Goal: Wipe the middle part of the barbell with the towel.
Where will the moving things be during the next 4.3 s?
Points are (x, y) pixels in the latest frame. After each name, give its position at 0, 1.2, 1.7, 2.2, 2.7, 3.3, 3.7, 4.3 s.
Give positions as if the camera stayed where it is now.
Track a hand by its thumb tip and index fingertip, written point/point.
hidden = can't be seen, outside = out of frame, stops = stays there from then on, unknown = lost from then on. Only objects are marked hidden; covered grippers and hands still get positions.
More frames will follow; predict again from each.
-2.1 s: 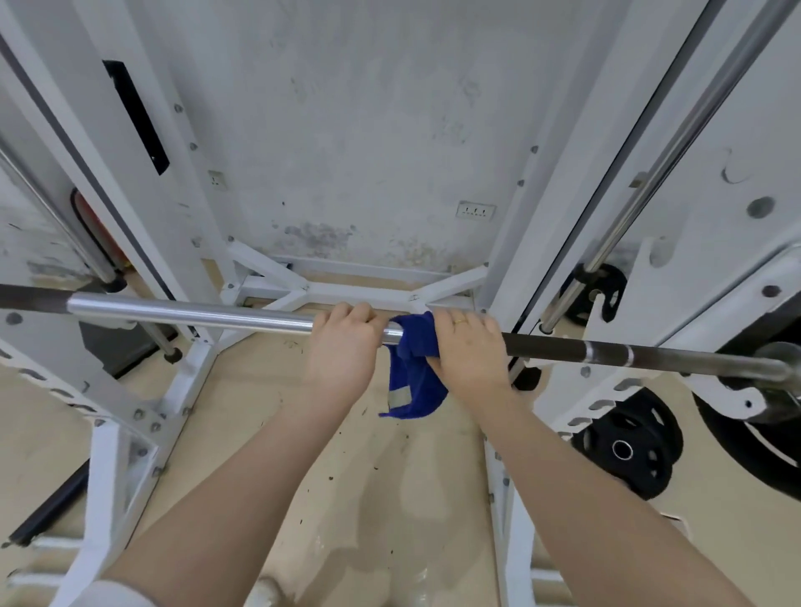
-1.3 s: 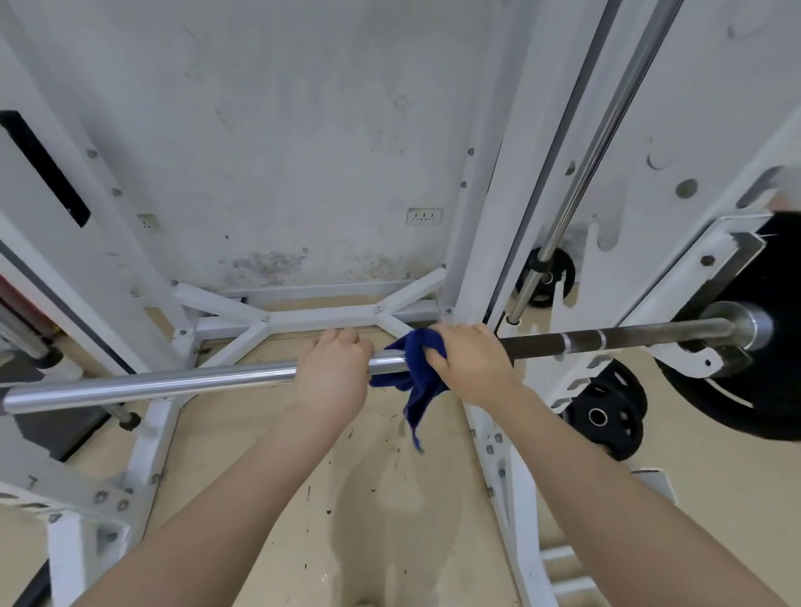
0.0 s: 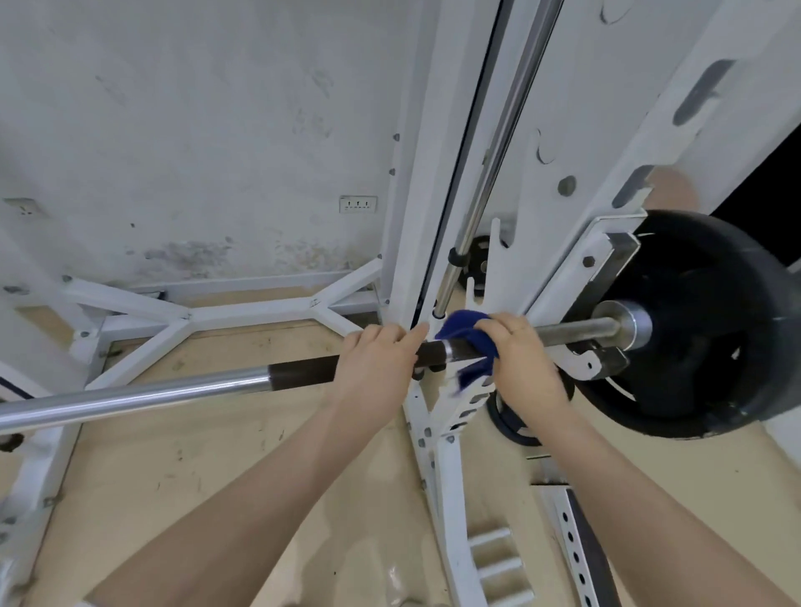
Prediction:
blue towel: (469, 340) (358, 334) (321, 489) (323, 387) (372, 382) (436, 360) (538, 360) (497, 360)
left hand: (415, 346)/(425, 312) (278, 365)/(296, 350) (266, 371)/(282, 346) (265, 370)/(284, 363) (266, 372)/(287, 360) (355, 365)/(371, 344) (412, 340)/(421, 332) (475, 343)/(464, 328)
right hand: (494, 354)/(479, 322) (348, 336)/(358, 332) (308, 420)/(308, 438) (358, 359)/(341, 357) (400, 365)/(385, 347) (453, 352)/(435, 345) (555, 339)/(541, 344) (518, 338)/(491, 342)

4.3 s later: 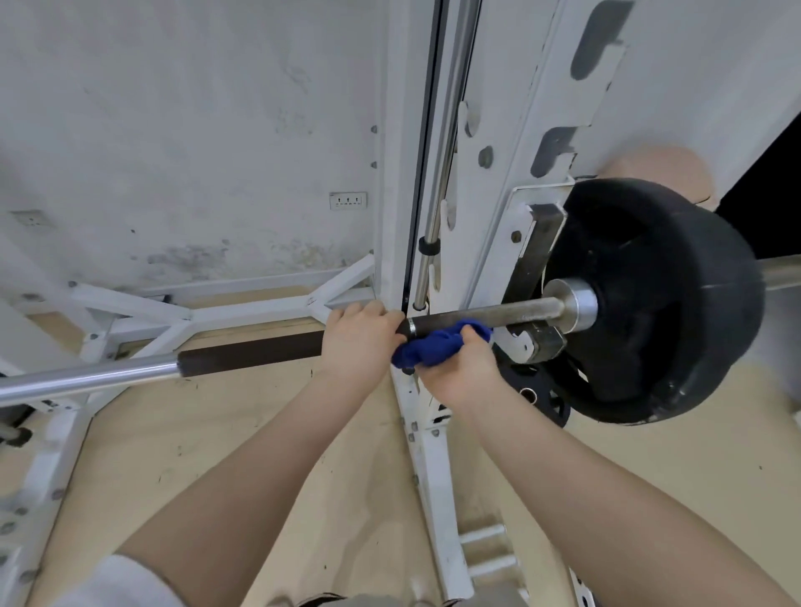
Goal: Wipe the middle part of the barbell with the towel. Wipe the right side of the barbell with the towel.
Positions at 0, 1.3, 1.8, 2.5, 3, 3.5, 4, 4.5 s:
blue towel: (436, 345) (332, 320) (229, 360) (378, 429) (619, 530) (720, 430) outside (780, 254)
left hand: (402, 327)/(397, 312) (285, 362)/(279, 309) (189, 388)/(187, 313) (335, 455)/(361, 395) (564, 456)/(586, 460) (706, 327)/(732, 351) outside outside/(768, 214)
right hand: (454, 321)/(432, 328) (316, 317)/(323, 300) (245, 377)/(233, 346) (417, 369)/(397, 354) (659, 513)/(654, 486) (776, 411)/(767, 379) outside (781, 243)/(780, 217)

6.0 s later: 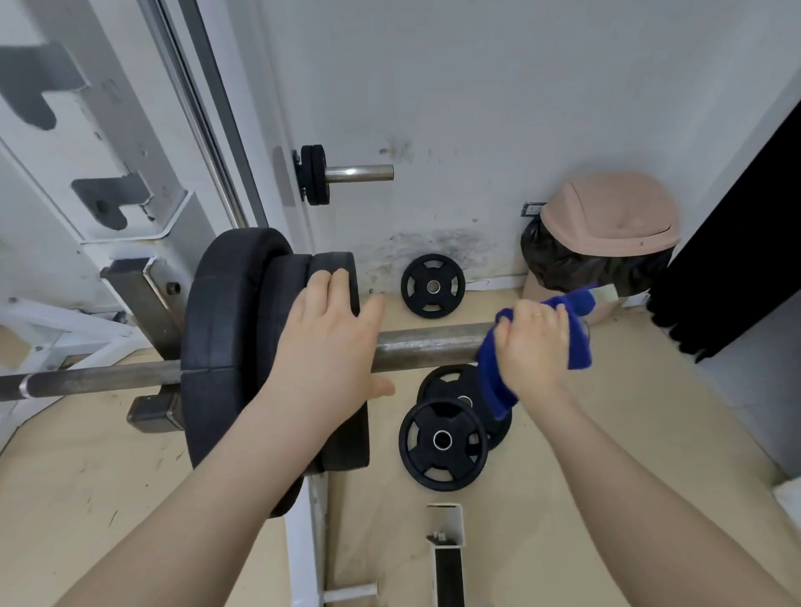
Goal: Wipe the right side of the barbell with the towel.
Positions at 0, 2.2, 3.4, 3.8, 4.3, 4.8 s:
blue towel: (519, 350) (550, 357) (467, 382) (430, 391) (400, 316) (452, 361)
left hand: (401, 373)/(382, 285) (463, 350)/(461, 322) (407, 350)/(432, 329) (362, 385)/(383, 288) (354, 390)/(355, 279) (353, 377)/(353, 266)
right hand: (508, 323)/(514, 330) (578, 343)/(565, 334) (504, 355)/(488, 355) (466, 362)/(447, 356) (404, 320)/(403, 304) (443, 309)/(431, 304)

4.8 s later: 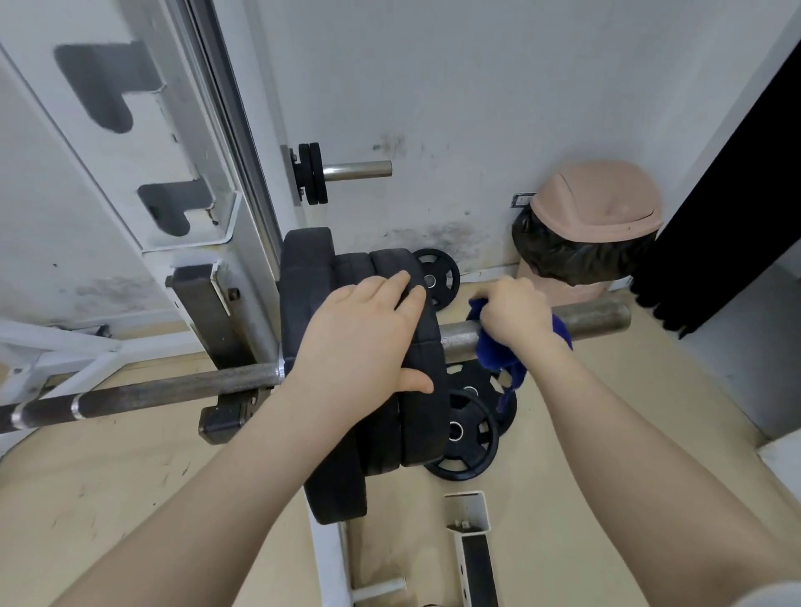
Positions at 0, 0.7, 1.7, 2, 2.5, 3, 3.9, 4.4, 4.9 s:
blue towel: (503, 350) (505, 359) (550, 327) (459, 365) (429, 310) (499, 333) (522, 378) (529, 378) (503, 410)
left hand: (444, 371)/(433, 262) (488, 342)/(486, 318) (502, 349)/(498, 326) (446, 332)/(453, 305) (428, 322)/(414, 302) (432, 342)/(431, 324) (490, 364)/(510, 319) (494, 349)/(510, 301) (520, 357)/(532, 323)
right hand: (492, 300)/(475, 297) (466, 309)/(451, 312) (543, 289)/(540, 299) (440, 310)/(435, 304) (418, 357)/(413, 305) (508, 337)/(486, 310) (541, 377)/(524, 368) (517, 377)/(506, 374) (483, 386)/(480, 382)

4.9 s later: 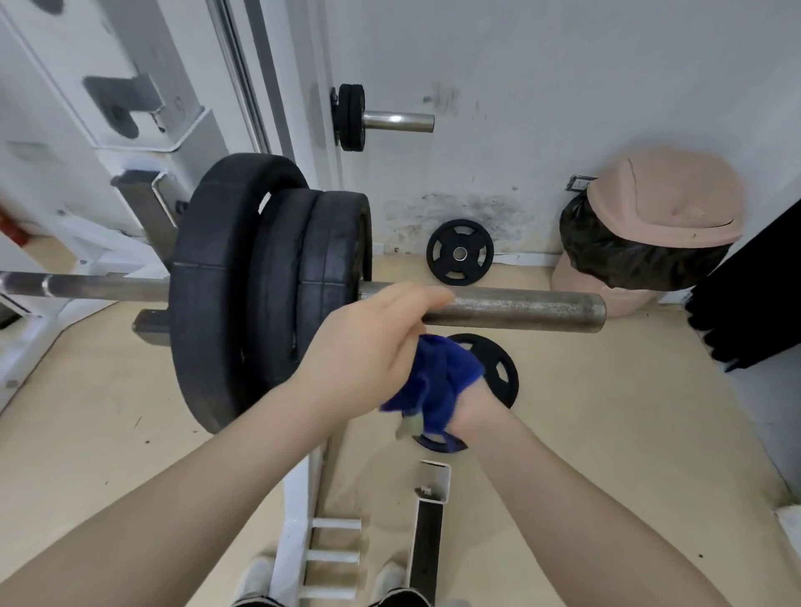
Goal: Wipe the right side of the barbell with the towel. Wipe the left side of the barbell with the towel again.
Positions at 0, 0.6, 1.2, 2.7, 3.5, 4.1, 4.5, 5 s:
blue towel: (434, 379) outside outside outside outside outside outside outside
left hand: (409, 316)/(448, 288) outside outside outside outside outside outside outside
right hand: (423, 352)/(415, 346) outside outside outside outside outside outside outside

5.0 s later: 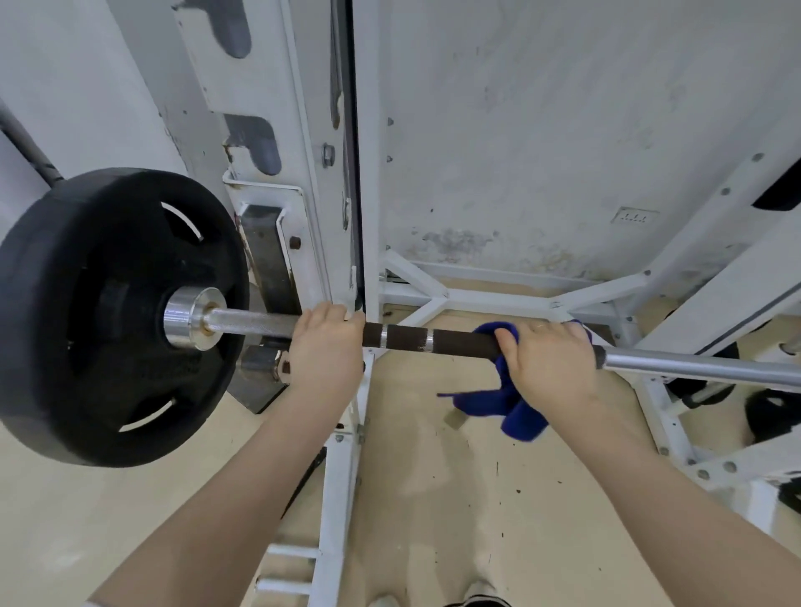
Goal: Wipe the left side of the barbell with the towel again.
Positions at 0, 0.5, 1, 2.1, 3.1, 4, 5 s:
blue towel: (516, 388) (594, 376) (593, 367) (422, 378) (438, 375) (518, 384) (500, 373)
left hand: (337, 372)/(347, 346) (454, 345)/(448, 324) (452, 346)/(446, 322) (371, 343)/(372, 303) (346, 326)/(338, 310) (415, 378)/(407, 349) (444, 340)/(439, 320)
right hand: (503, 327)/(512, 345) (511, 331)/(516, 340) (495, 332)/(498, 338) (420, 331)/(431, 340) (477, 333)/(466, 314) (544, 318)/(541, 335) (461, 310)/(460, 320)

